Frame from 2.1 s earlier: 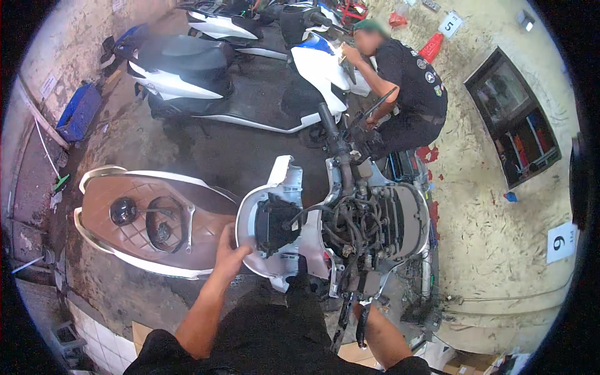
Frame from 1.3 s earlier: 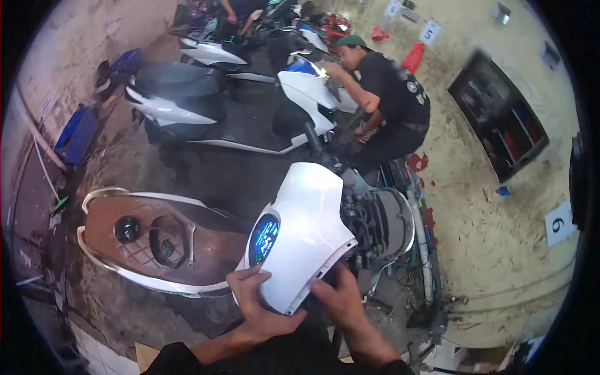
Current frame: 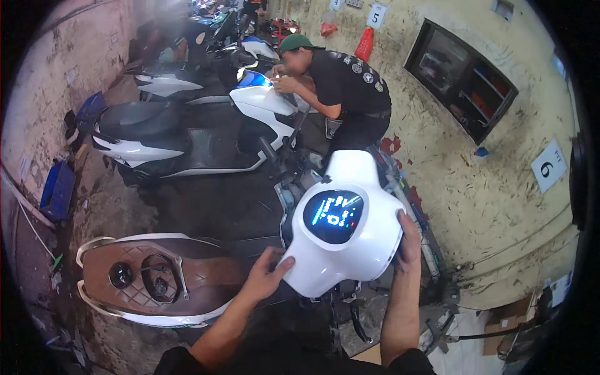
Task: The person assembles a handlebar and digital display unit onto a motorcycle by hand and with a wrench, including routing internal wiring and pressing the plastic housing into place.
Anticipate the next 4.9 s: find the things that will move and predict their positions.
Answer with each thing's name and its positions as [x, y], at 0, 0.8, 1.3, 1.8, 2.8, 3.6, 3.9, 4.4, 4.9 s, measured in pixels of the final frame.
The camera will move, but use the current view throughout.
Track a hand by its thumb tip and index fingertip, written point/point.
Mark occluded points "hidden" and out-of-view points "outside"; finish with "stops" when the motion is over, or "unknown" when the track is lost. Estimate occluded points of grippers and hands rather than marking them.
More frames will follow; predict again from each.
black throttle grip with switch housing: hidden hidden [307, 310] [292, 314] [282, 316] [285, 317] stops
left hand: [292, 261]/[287, 257] [292, 280]/[287, 271] [316, 320]/[313, 298] [290, 303]/[295, 304] [299, 297]/[302, 304] [294, 289]/[303, 300] [295, 291]/[301, 299] stops
right hand: [400, 211]/[386, 208] [400, 194]/[395, 195] [399, 216]/[401, 208] [365, 331]/[361, 321] [267, 320]/[267, 320] [276, 328]/[289, 325] [275, 327]/[283, 327] [275, 328]/[293, 324] [276, 328]/[295, 322]

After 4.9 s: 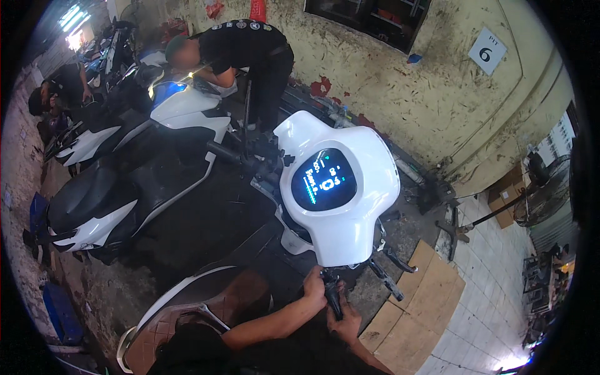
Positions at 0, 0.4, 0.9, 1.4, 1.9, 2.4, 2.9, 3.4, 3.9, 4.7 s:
black throttle grip with switch housing: [332, 292] [332, 292] [332, 292] [327, 294] [331, 290] [344, 290] [349, 290] [349, 298] [344, 301] [350, 304]
left hand: [320, 266]/[328, 269] [321, 265]/[327, 268] [318, 263]/[328, 269] [326, 268]/[333, 274] [319, 266]/[334, 266] [307, 293]/[310, 283] [290, 311]/[290, 302] [321, 285]/[321, 275] [312, 304]/[311, 291] [294, 337]/[287, 332]
right hand: [329, 309]/[341, 293] [328, 309]/[343, 291] [336, 302]/[330, 309] [376, 273]/[385, 262] [331, 296]/[344, 282] [345, 285]/[346, 281] [342, 290]/[358, 275] [340, 301]/[360, 284] [343, 307]/[350, 286] [358, 304]/[343, 285]

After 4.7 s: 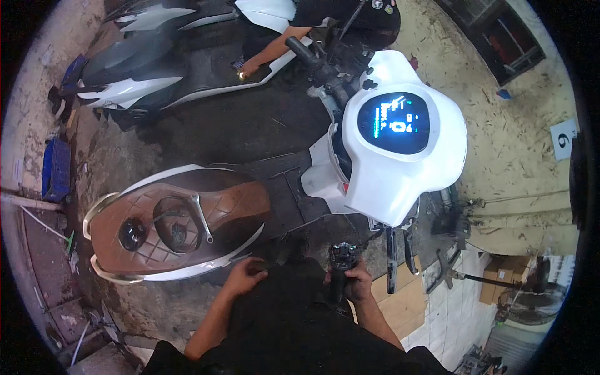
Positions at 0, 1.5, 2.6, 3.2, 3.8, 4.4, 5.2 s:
black throttle grip with switch housing: [340, 269] [348, 248] [349, 266] [348, 270] [346, 266] [339, 263] [337, 262]
left hand: [266, 273]/[262, 265] [190, 239]/[174, 228] [324, 218]/[320, 190] [339, 220]/[334, 189] [338, 265]/[342, 243] [335, 255]/[334, 237] [335, 251]/[334, 238]
right hand: [349, 273]/[344, 247] [351, 248]/[357, 233] [334, 265]/[360, 255] [335, 272]/[362, 261] [338, 271]/[366, 262] [327, 266]/[349, 256] [327, 262]/[350, 253]

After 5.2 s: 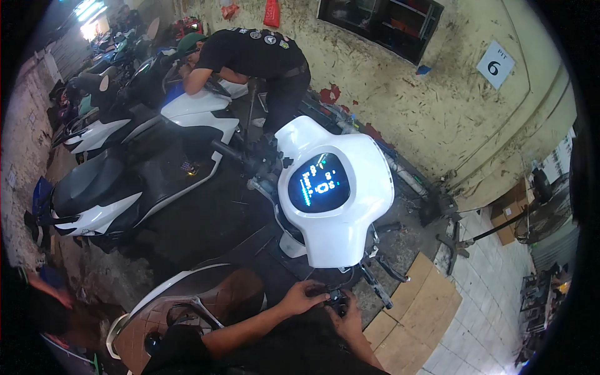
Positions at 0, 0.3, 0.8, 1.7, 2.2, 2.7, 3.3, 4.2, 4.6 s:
left hand: [328, 297]/[324, 287] [328, 297]/[323, 289] [328, 294]/[321, 280] [330, 281]/[334, 281] [334, 281]/[333, 281] [334, 280]/[333, 279] [333, 278]/[332, 278] [326, 268]/[327, 266] [329, 269]/[329, 266]
right hand: [328, 308]/[343, 292] [328, 310]/[343, 292] [326, 308]/[345, 290] [329, 315]/[323, 318] [321, 314]/[333, 304] [322, 314]/[335, 304] [320, 313]/[333, 304] [327, 305]/[321, 311] [321, 313]/[327, 301]

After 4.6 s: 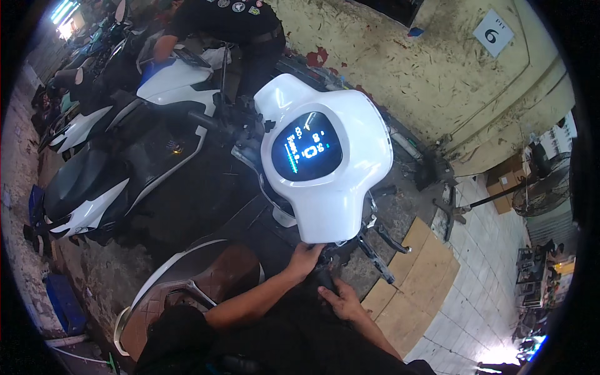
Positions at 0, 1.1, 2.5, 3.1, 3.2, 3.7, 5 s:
right hand: [319, 289]/[324, 275] [319, 289]/[333, 265] [322, 288]/[315, 279] [322, 291]/[320, 286] [321, 290]/[321, 283] [317, 289]/[318, 281] [313, 285]/[330, 261]

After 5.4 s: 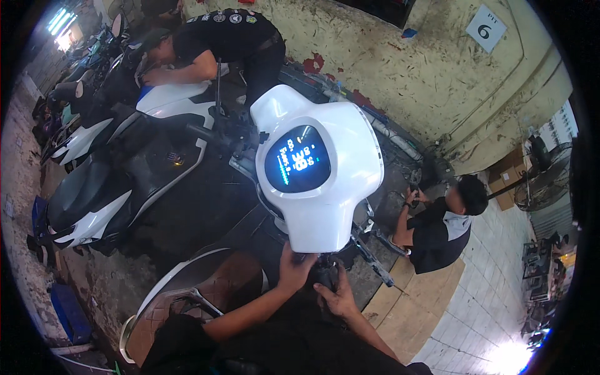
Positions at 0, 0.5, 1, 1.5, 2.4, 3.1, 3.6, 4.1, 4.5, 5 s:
black throttle grip with switch housing: [324, 277] [325, 280] [316, 286] [311, 285] [311, 289] [306, 288] [307, 288] [310, 288] [319, 291] [324, 289]
left hand: [313, 251]/[308, 242] [322, 274]/[321, 265] [310, 273]/[314, 268] [304, 274]/[311, 268] [309, 276]/[318, 274] [306, 272]/[317, 276] [306, 272]/[315, 279] [308, 276]/[314, 271] [318, 283]/[321, 276] [326, 279]/[328, 263]
right hand: [316, 287]/[333, 262] [317, 286]/[341, 260] [332, 281]/[347, 263] [325, 287]/[343, 263] [324, 292]/[342, 274] [321, 291]/[341, 272] [321, 291]/[343, 274] [324, 292]/[341, 269] [326, 295]/[340, 266] [331, 291]/[343, 267]

